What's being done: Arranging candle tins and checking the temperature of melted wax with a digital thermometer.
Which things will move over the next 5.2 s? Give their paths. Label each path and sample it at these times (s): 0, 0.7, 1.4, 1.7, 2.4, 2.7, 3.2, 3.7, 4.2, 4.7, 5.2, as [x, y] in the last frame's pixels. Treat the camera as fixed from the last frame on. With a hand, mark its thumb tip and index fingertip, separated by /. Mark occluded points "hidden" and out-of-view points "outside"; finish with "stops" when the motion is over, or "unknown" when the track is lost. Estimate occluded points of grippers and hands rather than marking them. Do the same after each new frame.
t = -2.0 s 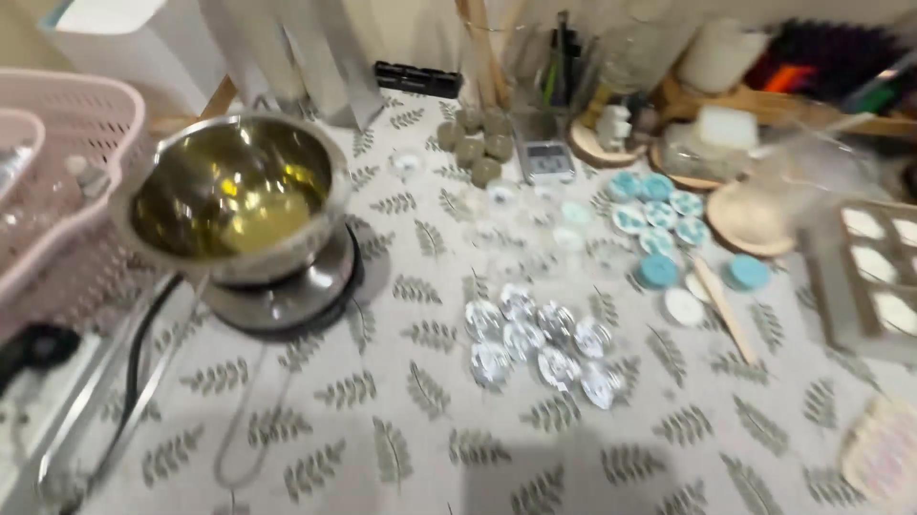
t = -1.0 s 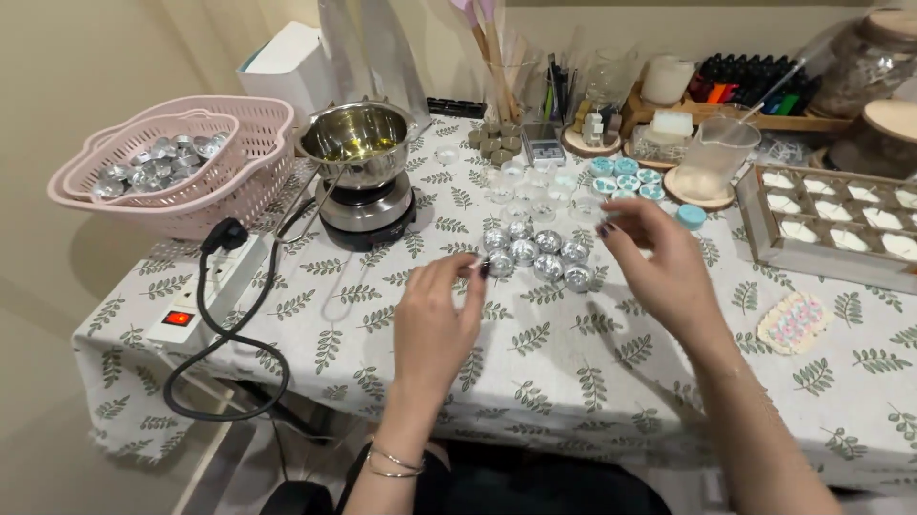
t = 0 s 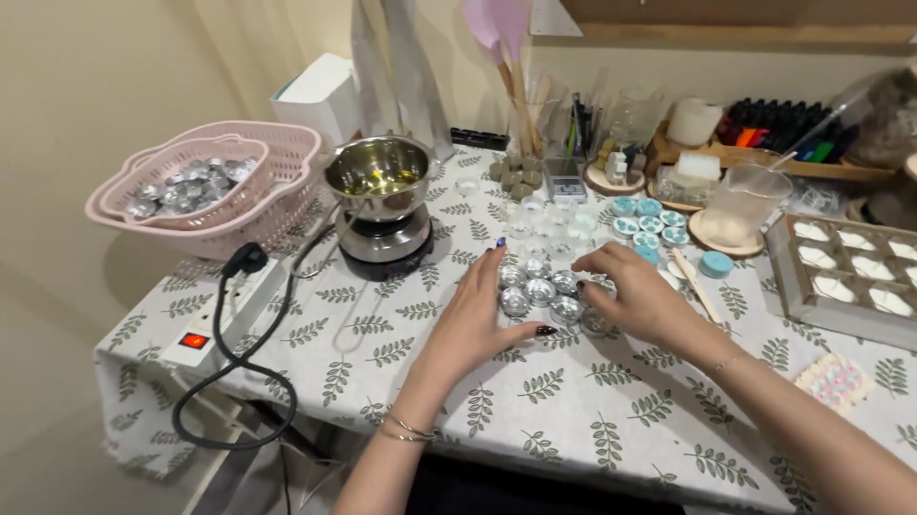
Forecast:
bunch of silver tealight tins: [547, 295] [547, 283] [550, 270] stops
clear plastic tealight cup: [467, 186] [467, 186] [467, 186] [467, 186] [467, 186] [467, 186] [467, 186] [454, 186] [453, 186] [483, 184] [482, 224]
left hand: [538, 332]/[495, 247] [526, 328]/[489, 267] [564, 292]/[507, 228] [565, 302]/[514, 237] [557, 296]/[520, 235] [556, 294]/[519, 231] [553, 290]/[520, 228] [555, 289]/[519, 226] [555, 288]/[520, 226] [552, 288]/[520, 228] [546, 286]/[513, 231]
right hand: [587, 288]/[580, 270] [558, 236]/[554, 221] [557, 224]/[550, 219] [524, 202]/[509, 192] [496, 195]/[490, 188] [509, 180]/[500, 170] [482, 195]/[482, 179] [465, 194]/[465, 176] [454, 197]/[448, 175] [479, 189]/[482, 167] [483, 226]/[475, 201]

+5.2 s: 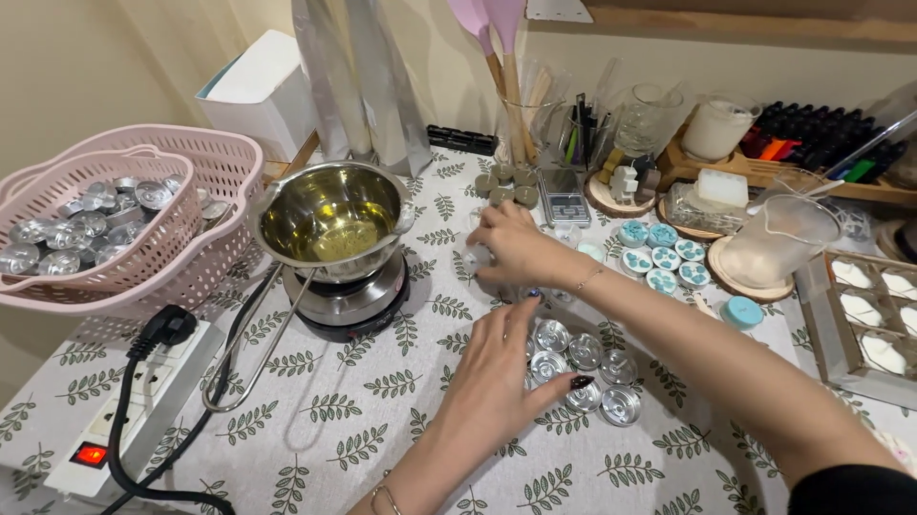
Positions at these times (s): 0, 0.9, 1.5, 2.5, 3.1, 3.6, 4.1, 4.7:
translucent plastic measuring beaker: [772, 242] [772, 242] [772, 242] [800, 237] outside hidden hidden [567, 347]
round wood slice coaster: [751, 267] [751, 267] [751, 267] [751, 267] [751, 267] [785, 265] [832, 234] [519, 373]
bunch of silver tealight tins: [580, 369] [584, 372] [589, 374] [714, 384] [724, 368] stops
left hand: [574, 386]/[526, 300] [575, 392]/[508, 297] [571, 396]/[518, 311] [716, 425]/[655, 318] [791, 316]/[746, 235] [807, 302]/[758, 221] [830, 234]/[810, 218] [476, 356]/[474, 337]
right hand: [482, 277]/[471, 242] [499, 278]/[493, 256] [592, 315]/[588, 300] [783, 254]/[837, 190] outside unknown

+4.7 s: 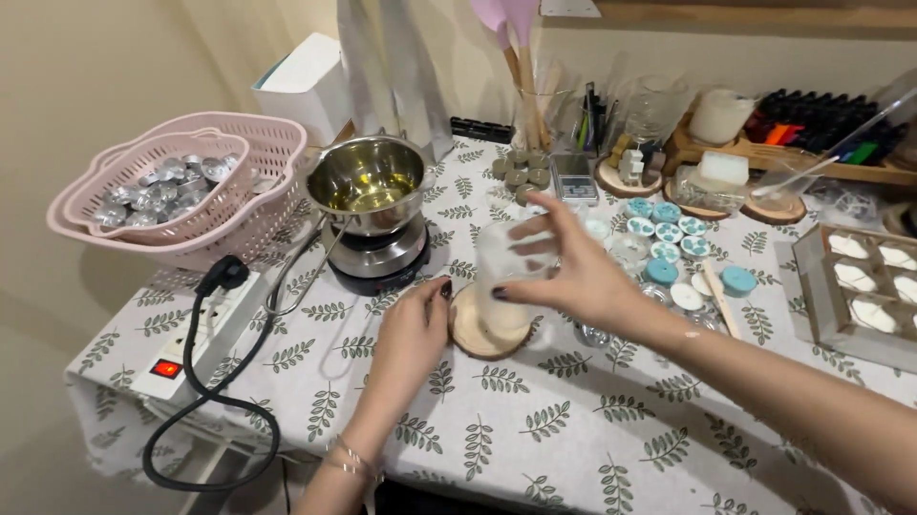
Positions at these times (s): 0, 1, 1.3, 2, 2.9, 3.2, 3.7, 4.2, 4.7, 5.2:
small white probe cap: hidden hidden hidden hidden outside outside [623, 137] [456, 334] [585, 362] [591, 361]
left hand: [445, 301]/[447, 289] outside outside outside outside outside [617, 261]/[610, 264] [439, 352]/[451, 344] [580, 372]/[576, 366] [605, 372]/[606, 338]
right hand: [508, 291]/[532, 192] outside outside outside outside outside [835, 15]/[754, 54] [694, 121]/[662, 144] [766, 117]/[758, 130] [780, 137]/[755, 142]

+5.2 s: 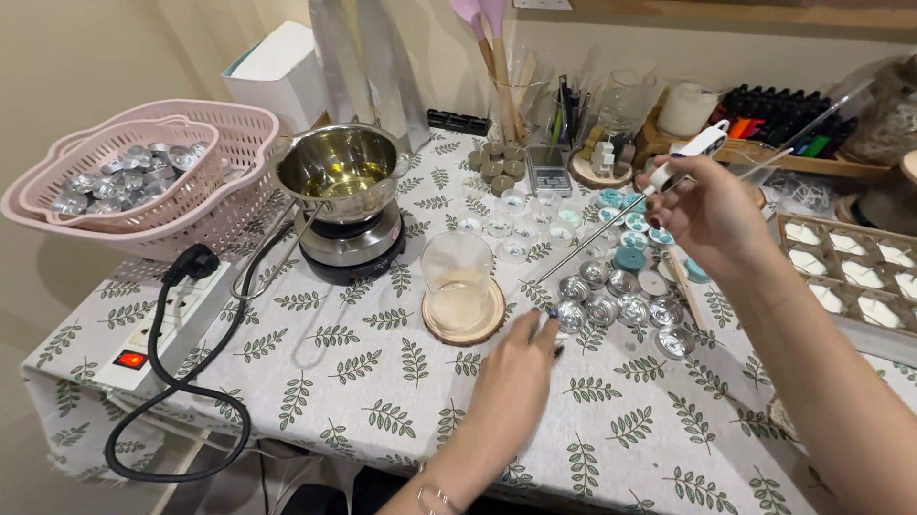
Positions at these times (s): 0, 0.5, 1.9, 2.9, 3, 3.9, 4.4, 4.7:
white digital probe thermometer: [685, 157] [644, 53] [445, 63] [427, 40] [414, 51] [372, 97] stops
steel melting pot with wire handle: [340, 172] [340, 172] [331, 190] [307, 187] stops
left hand: [546, 352]/[548, 325] [295, 337]/[244, 315] [160, 288]/[168, 276] [232, 317]/[224, 306] [191, 326]/[184, 320] [131, 368]/[123, 362] [148, 367]/[145, 357] [150, 366]/[145, 356]
right hand: [679, 162]/[662, 164] [677, 57]/[643, 75] [521, 57]/[506, 67] [503, 39]/[496, 41] [481, 42]/[478, 41] [432, 84]/[437, 78] [444, 78]/[438, 82] [444, 79]/[440, 81]

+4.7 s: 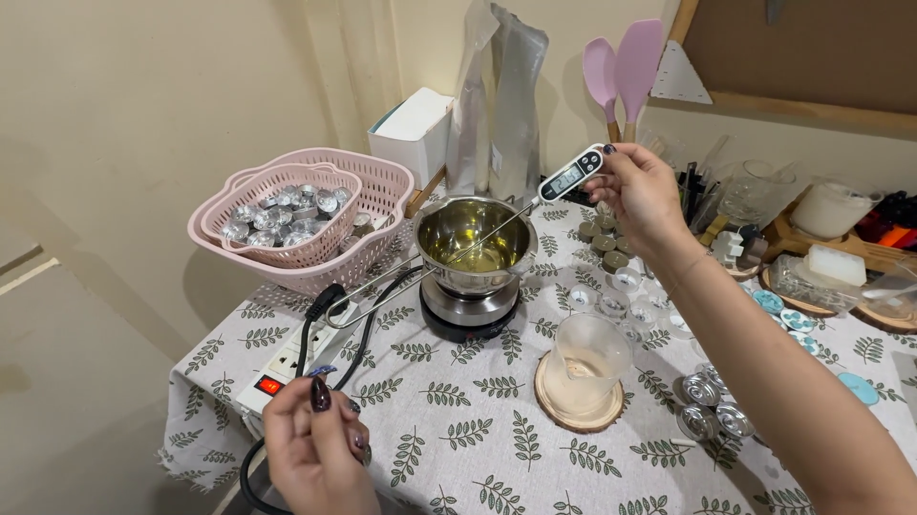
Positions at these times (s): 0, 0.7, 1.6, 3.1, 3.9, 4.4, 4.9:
left hand: [322, 396]/[317, 385] [319, 391]/[314, 379] [333, 368]/[310, 352] [297, 153]/[286, 153] [339, 170]/[332, 168] [354, 193]/[349, 197] [346, 151]/[350, 165]
right hand: [609, 153]/[603, 154] [611, 158]/[603, 159] [611, 160]/[604, 161] [614, 134]/[605, 136] [621, 145]/[610, 140] [621, 149]/[610, 148] [619, 150]/[609, 149]

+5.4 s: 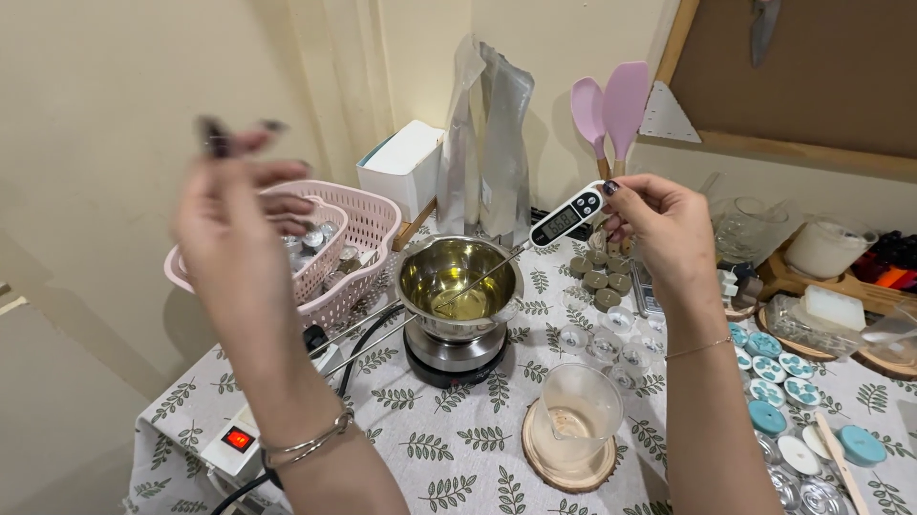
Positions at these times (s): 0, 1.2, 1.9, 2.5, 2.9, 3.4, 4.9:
left hand: [247, 158]/[280, 153] [214, 201]/[235, 184] [216, 184]/[246, 174] [224, 178]/[246, 169] [230, 174]/[251, 162] [235, 170]/[254, 160] [264, 159]/[288, 153]

